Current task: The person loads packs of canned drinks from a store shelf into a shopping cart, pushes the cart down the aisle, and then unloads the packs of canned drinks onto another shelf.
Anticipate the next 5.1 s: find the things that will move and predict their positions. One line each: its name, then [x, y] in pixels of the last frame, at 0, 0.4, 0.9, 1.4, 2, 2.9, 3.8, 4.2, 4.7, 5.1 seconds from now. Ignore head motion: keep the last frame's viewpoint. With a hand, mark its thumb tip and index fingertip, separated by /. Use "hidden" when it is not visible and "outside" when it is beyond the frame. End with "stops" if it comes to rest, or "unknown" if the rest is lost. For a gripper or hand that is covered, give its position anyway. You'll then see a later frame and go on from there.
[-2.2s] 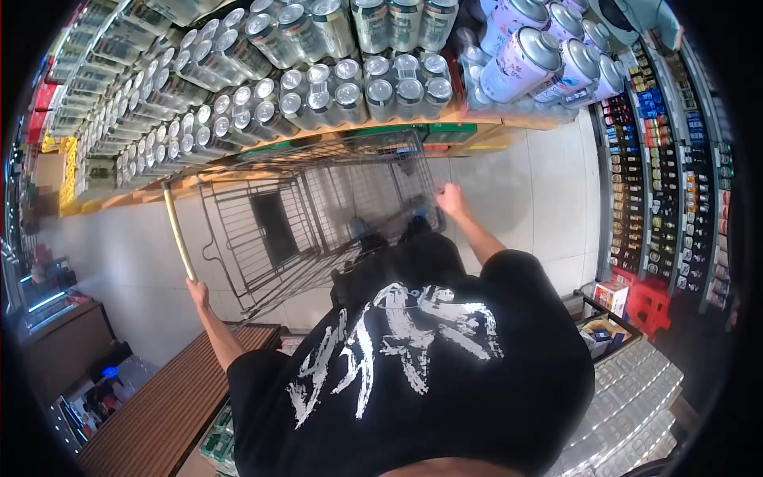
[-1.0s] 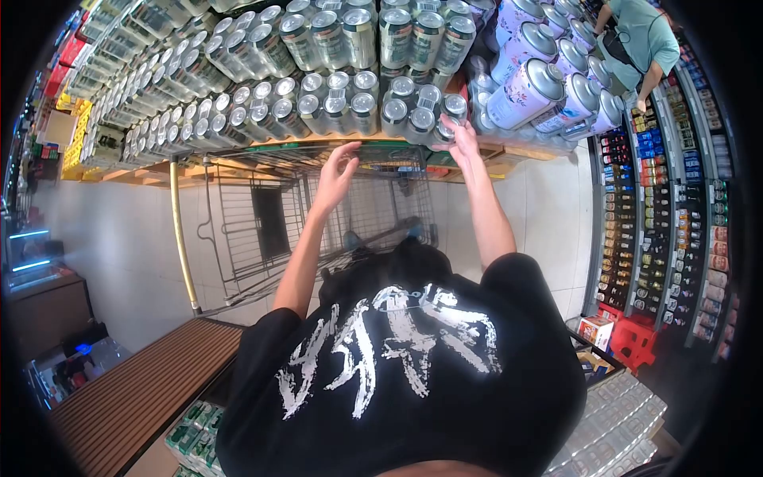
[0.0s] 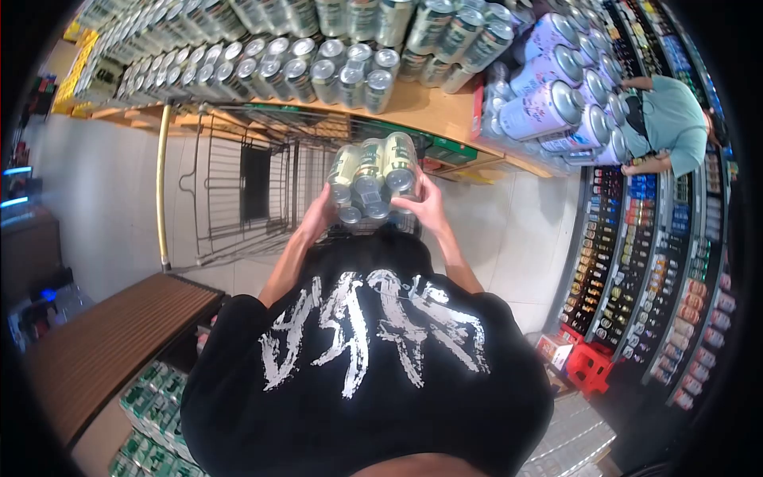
wire shopping cart with yellow handle: [298, 191] [298, 191] [298, 191] [298, 191] [298, 191] [293, 188] [296, 201] [290, 198] [283, 199] [274, 197]
six-pack of green and silver cans: [372, 179] [332, 207] [318, 222] [311, 222] [284, 214] stops
left hand: [328, 184]/[341, 182] [292, 195]/[309, 201] [283, 207]/[290, 216] [282, 211]/[288, 224] [245, 194]/[246, 190] [161, 205]/[157, 210] [160, 225]/[169, 231] [152, 222]/[160, 225] [146, 225]/[154, 227] [145, 217]/[145, 224]
right hand: [396, 198]/[419, 194] [351, 192]/[352, 197] [333, 221]/[339, 222] [321, 217]/[330, 220] [325, 207]/[327, 206] [404, 218]/[412, 206] [401, 237]/[416, 226] [384, 248]/[407, 242] [381, 237]/[393, 228] [379, 103]/[394, 106]

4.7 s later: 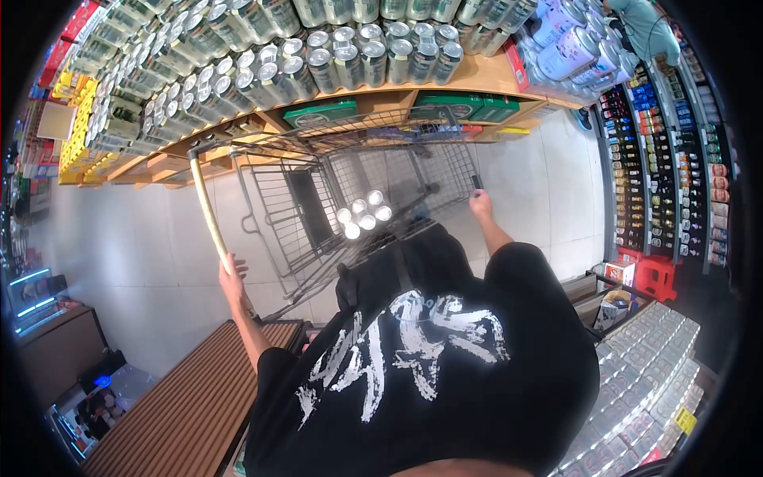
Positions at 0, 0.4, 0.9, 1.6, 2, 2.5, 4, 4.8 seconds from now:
wire shopping cart with yellow handle: [349, 200] [344, 199] [334, 191] stops
six-pack of green and silver cans: [423, 54] [423, 54] [421, 51] [430, 67] [452, 112] [453, 152] [337, 171] [329, 169]
left hand: [228, 255]/[237, 257] [224, 248]/[223, 257] [260, 198]/[236, 190] [400, 43]/[403, 55] [423, 127]/[424, 121] [417, 147]/[420, 155] [309, 174]/[321, 184] [307, 198]/[306, 198]
right hand: [472, 200]/[478, 189] [461, 68]/[465, 71] [442, 35]/[445, 46] [453, 70]/[457, 67] [486, 138]/[489, 124] [480, 136]/[470, 142] [353, 165]/[357, 165] [380, 170]/[375, 170]

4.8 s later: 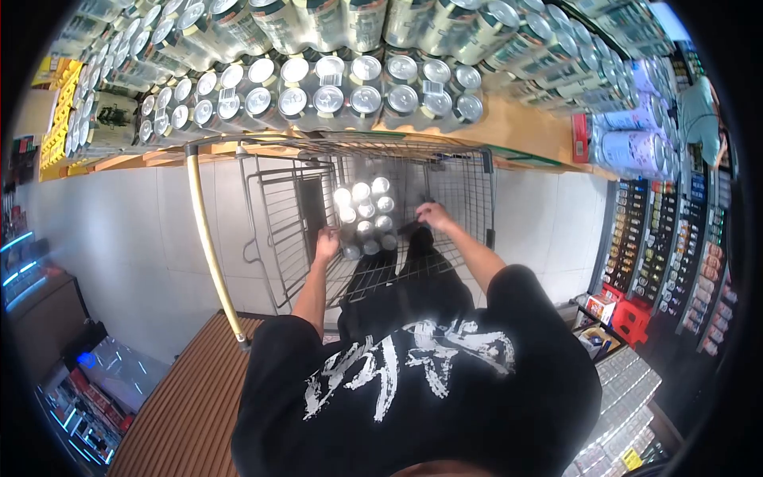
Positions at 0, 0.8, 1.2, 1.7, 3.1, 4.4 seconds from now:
six-pack of green and silver cans: [432, 92] [427, 94] [438, 97] [432, 122] [420, 237] [417, 230]
left hand: [338, 230]/[335, 228] [359, 207]/[357, 200] [393, 139]/[382, 126] [408, 90]/[420, 111] [412, 239]/[405, 249] [420, 229]/[415, 232]
right hand: [423, 215]/[416, 212] [461, 94]/[471, 92] [477, 116]/[481, 114] [482, 158]/[489, 159] [455, 239]/[458, 239] [458, 231]/[456, 226]

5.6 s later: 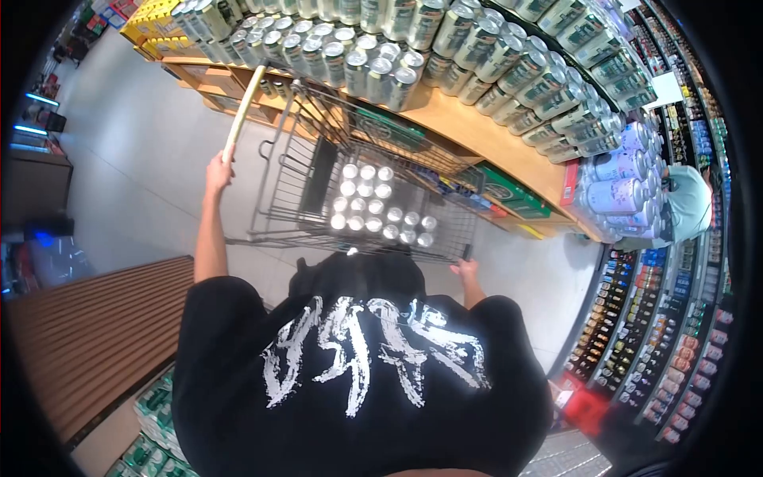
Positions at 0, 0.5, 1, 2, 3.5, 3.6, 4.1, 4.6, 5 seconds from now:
wire shopping cart with yellow handle: [358, 181] [347, 194] [332, 193] [318, 187] [290, 166] [291, 166] [286, 158] stops
six-pack of green and silver cans: [381, 72] [381, 72] [381, 72] [381, 72] [381, 72] [381, 69] [382, 73] [372, 93] [356, 146]
left hand: [234, 145]/[232, 162] [214, 174]/[215, 189] [196, 178]/[193, 186] [187, 168]/[189, 176] [175, 123]/[170, 133] [170, 122]/[166, 127] [279, 90]/[277, 85] [338, 54]/[349, 68] [316, 143]/[317, 143]
right hand: [458, 258]/[469, 256] [450, 267]/[458, 265] [441, 259]/[442, 257] [426, 250]/[431, 247] [399, 91]/[419, 86] [402, 67]/[417, 78] [403, 59]/[417, 75] [384, 95]/[401, 97] [364, 163]/[386, 171]

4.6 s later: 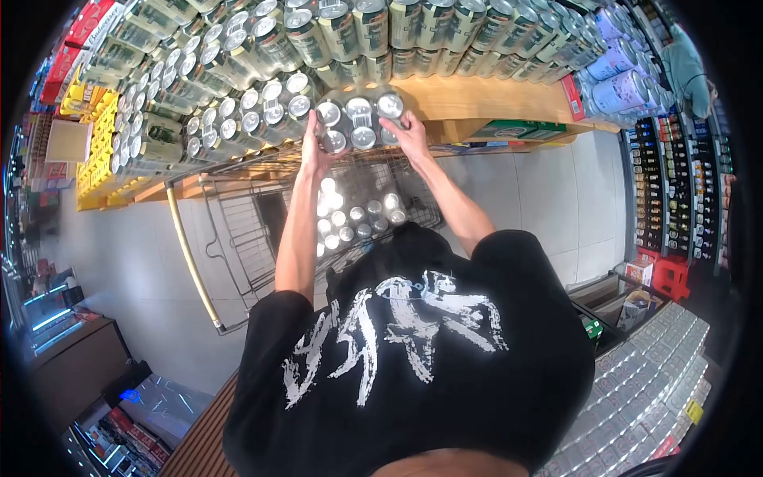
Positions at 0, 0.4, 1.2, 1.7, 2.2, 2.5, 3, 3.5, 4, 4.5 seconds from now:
wire shopping cart with yellow handle: [312, 224] [312, 224] [312, 224] [312, 224] [312, 224] [312, 224] [312, 224] [306, 204] [305, 220] [301, 234]
six-pack of green and silver cans: [360, 122] [378, 183] [360, 178] [365, 176] [363, 182] [359, 180] [351, 193] stops
left hand: [311, 113]/[328, 116] [347, 209]/[347, 207] [331, 184]/[334, 189] [345, 184]/[345, 188] [344, 186]/[345, 185] [345, 188]/[342, 180] [275, 236]/[266, 218] [193, 264]/[195, 264] [194, 270]/[195, 272] [200, 280]/[202, 282]
right hand: [380, 124]/[394, 113] [405, 203]/[430, 201] [378, 163]/[387, 166] [378, 164]/[391, 168] [376, 178]/[383, 179] [373, 180]/[380, 176] [416, 180]/[418, 162] [428, 222]/[440, 207] [419, 237]/[433, 224] [415, 240]/[419, 244]

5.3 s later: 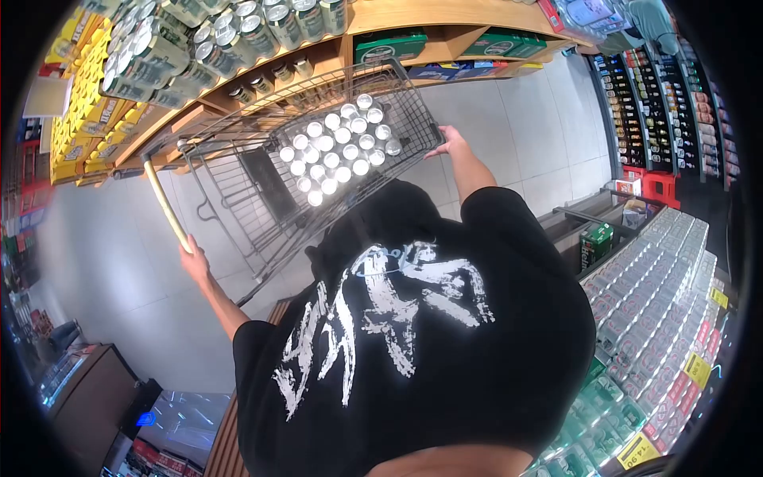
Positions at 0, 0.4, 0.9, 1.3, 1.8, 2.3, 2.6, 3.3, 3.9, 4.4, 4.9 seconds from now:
six-pack of green and silver cans: [305, 16] [305, 16] [305, 16] [305, 16] [305, 16] [340, 7] [343, 15] [356, 96] [310, 176] [306, 194] [306, 193]
left hand: [189, 235]/[192, 241] [188, 230]/[191, 236] [182, 234]/[186, 244] [181, 232]/[178, 236] [184, 195]/[165, 200] [316, 50]/[310, 50] [311, 19]/[302, 32] [320, 115]/[320, 112] [277, 188]/[285, 190] [272, 204]/[282, 204] [271, 200]/[281, 203]
right hand: [436, 126]/[433, 132] [452, 131]/[444, 136] [458, 134]/[457, 134] [424, 130]/[432, 121] outside outside [377, 2]/[392, 7] [394, 93]/[409, 83] [332, 159]/[334, 160] [330, 181]/[335, 180] [327, 180]/[332, 181]

